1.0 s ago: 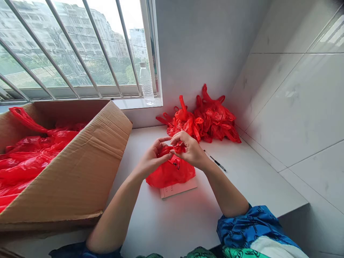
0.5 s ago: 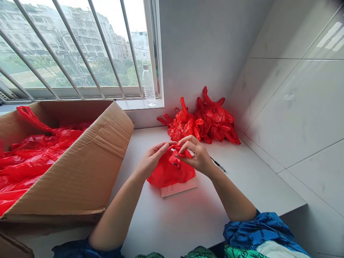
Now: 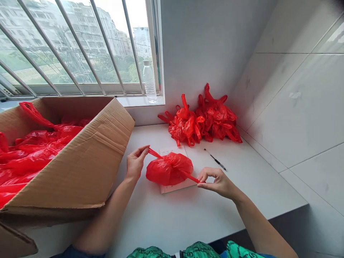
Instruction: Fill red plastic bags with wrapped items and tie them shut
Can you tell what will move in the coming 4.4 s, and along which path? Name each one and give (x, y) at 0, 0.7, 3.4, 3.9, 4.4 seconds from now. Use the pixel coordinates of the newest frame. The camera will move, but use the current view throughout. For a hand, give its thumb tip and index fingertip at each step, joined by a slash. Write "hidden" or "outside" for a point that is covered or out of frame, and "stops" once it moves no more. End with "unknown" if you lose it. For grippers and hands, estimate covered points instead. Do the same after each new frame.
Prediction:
left hand: (149, 148)/(148, 144) (169, 167)/(169, 156) (68, 131)/(53, 119) unknown
right hand: (199, 185)/(202, 185) (170, 171)/(171, 150) (186, 175)/(186, 179) (186, 171)/(186, 174) (185, 125)/(186, 121)

